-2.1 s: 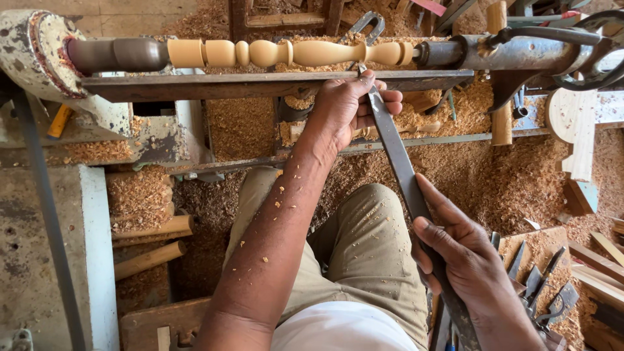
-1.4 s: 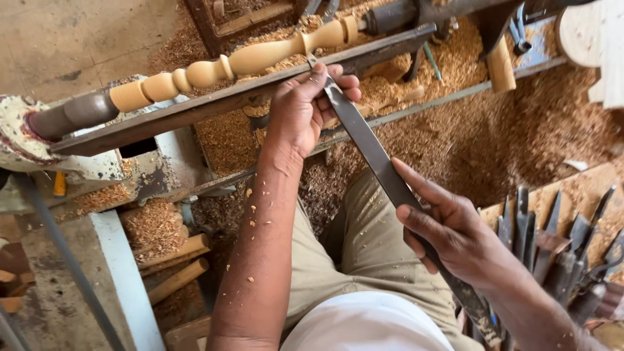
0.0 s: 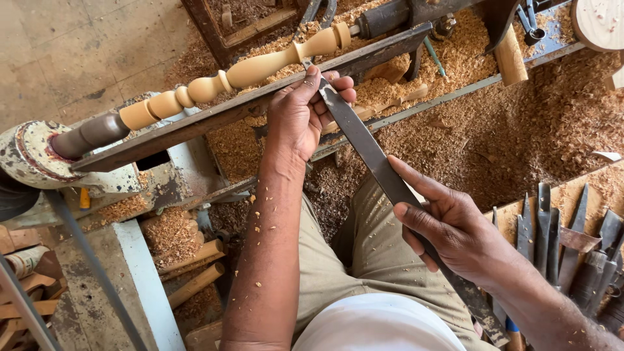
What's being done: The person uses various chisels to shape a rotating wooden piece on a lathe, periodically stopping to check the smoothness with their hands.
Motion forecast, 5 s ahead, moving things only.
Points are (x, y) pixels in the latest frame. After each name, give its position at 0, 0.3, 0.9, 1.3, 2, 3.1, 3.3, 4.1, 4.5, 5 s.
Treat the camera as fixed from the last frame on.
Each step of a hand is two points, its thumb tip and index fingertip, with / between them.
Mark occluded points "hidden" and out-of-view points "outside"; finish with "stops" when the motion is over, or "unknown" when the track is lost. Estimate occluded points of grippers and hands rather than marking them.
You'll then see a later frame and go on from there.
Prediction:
long flat steel chisel: (398, 193) (395, 200) (432, 203) (408, 206) (307, 245) (279, 246) (276, 245) (279, 240) (278, 239) (298, 232)
left hand: (312, 69)/(333, 75) (312, 69)/(334, 76) (279, 32)/(279, 37) (288, 16)/(292, 29) (222, 104)/(243, 104) (237, 83)/(254, 85) (239, 83)/(257, 86) (241, 81)/(255, 82) (243, 80)/(256, 82) (246, 80)/(259, 80)
right hand: (396, 208)/(388, 157) (390, 216)/(384, 161) (435, 242)/(442, 194) (422, 251)/(426, 206) (280, 263)/(290, 201) (235, 260)/(260, 200) (232, 260)/(258, 199) (233, 255)/(259, 197) (231, 256)/(258, 197) (250, 249)/(268, 190)

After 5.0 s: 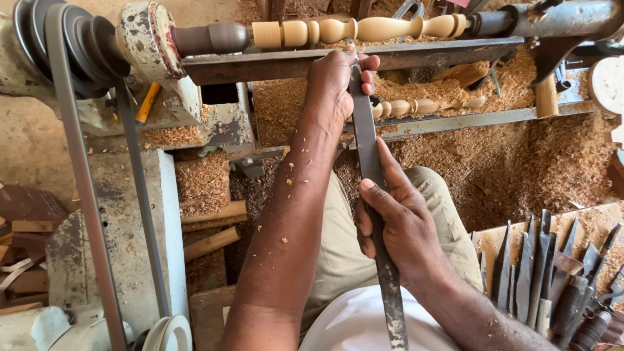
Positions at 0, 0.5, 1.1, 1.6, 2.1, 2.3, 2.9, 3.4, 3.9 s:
long flat steel chisel: (374, 195) (348, 196) (373, 184) (365, 189) (354, 189) (355, 189) (376, 188) (377, 184) (366, 189)
right hand: (366, 185)/(378, 140) (341, 188)/(364, 146) (365, 179)/(377, 137) (354, 181)/(372, 138) (341, 183)/(363, 142) (342, 182)/(363, 141) (364, 178)/(376, 135) (372, 181)/(384, 138) (359, 183)/(374, 140)

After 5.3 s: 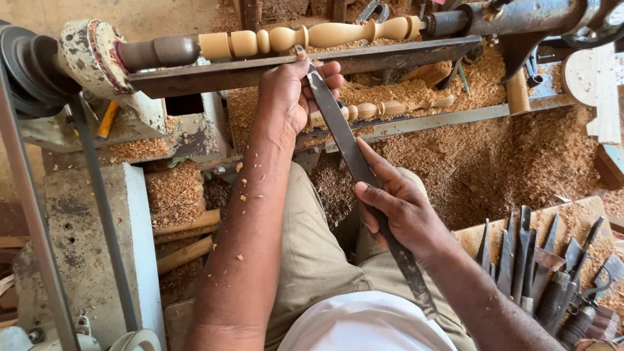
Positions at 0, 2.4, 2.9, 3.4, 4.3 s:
long flat steel chisel: (365, 183) (505, 297) (496, 315) (496, 315) hidden
short tapered steel chisel: hidden hidden hidden (507, 285) (365, 168)
right hand: (358, 187)/(358, 141) (492, 313)/(493, 315) (508, 278)/(512, 277) (520, 266)/(525, 265) (382, 210)/(385, 156)

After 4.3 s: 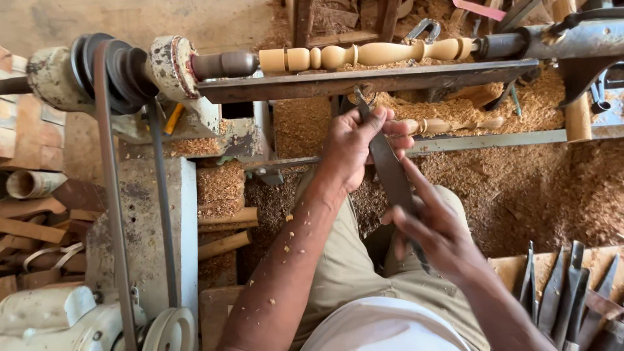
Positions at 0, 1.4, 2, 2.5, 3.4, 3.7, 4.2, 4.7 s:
short tapered steel chisel: (392, 175) (371, 176) (390, 176) (380, 171) (391, 175) (376, 175) (382, 181) (391, 176)
left hand: (379, 109)/(390, 113) (365, 81)/(379, 95) (364, 83)/(378, 94) (363, 77)/(378, 91) (361, 82)/(376, 91) (363, 81)/(378, 95) (362, 87)/(377, 97) (361, 82)/(378, 93)
right hand: (401, 214)/(409, 163) (356, 165)/(372, 130) (364, 162)/(376, 126) (358, 163)/(372, 124) (368, 165)/(380, 124) (357, 170)/(376, 128) (366, 171)/(380, 133) (378, 168)/(386, 132)

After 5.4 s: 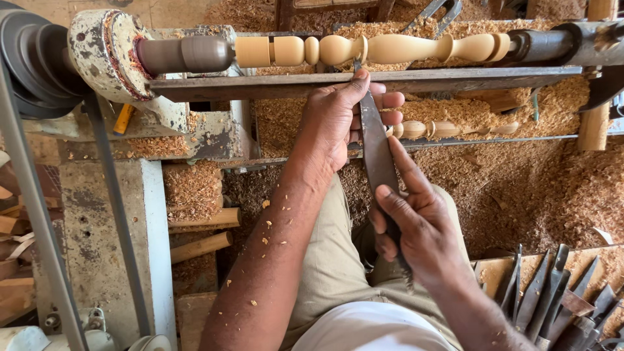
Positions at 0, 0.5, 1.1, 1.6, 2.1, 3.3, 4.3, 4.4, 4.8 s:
short tapered steel chisel: (382, 174) (365, 184) (354, 186) (372, 183) (378, 182) (401, 161) (420, 145) (421, 143) (475, 158)
left hand: (362, 72)/(379, 88) (366, 76)/(382, 94) (366, 74)/(382, 97) (366, 73)/(384, 93) (367, 74)/(384, 92) (361, 72)/(381, 90) (360, 67)/(378, 85) (355, 66)/(374, 84) (336, 34)/(331, 30)
right hand: (384, 194)/(394, 143) (362, 201)/(383, 150) (347, 204)/(375, 150) (367, 200)/(387, 147) (374, 200)/(391, 147) (411, 184)/(406, 133) (433, 162)/(411, 119) (436, 156)/(409, 113) (484, 176)/(463, 147)

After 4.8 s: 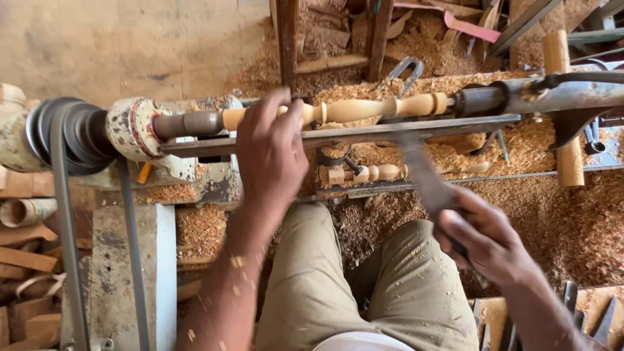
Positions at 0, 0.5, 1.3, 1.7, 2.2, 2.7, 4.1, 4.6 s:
short tapered steel chisel: (439, 200) (553, 270) (385, 235) (350, 216) (349, 212) (371, 204) (492, 337) hidden
left hand: (299, 113)/(297, 110) (305, 117)/(303, 111) (361, 186)/(371, 193) (332, 138)/(350, 151) (333, 132)/(346, 139) (338, 130)/(349, 142) (420, 159)/(423, 149) (504, 332)/(488, 320)
right hand: (446, 216)/(430, 190) (516, 275)/(522, 266) (381, 303)/(381, 280) (348, 253)/(363, 205) (346, 247)/(359, 200) (375, 239)/(378, 189) (545, 339)/(544, 332) (604, 345)/(597, 338)

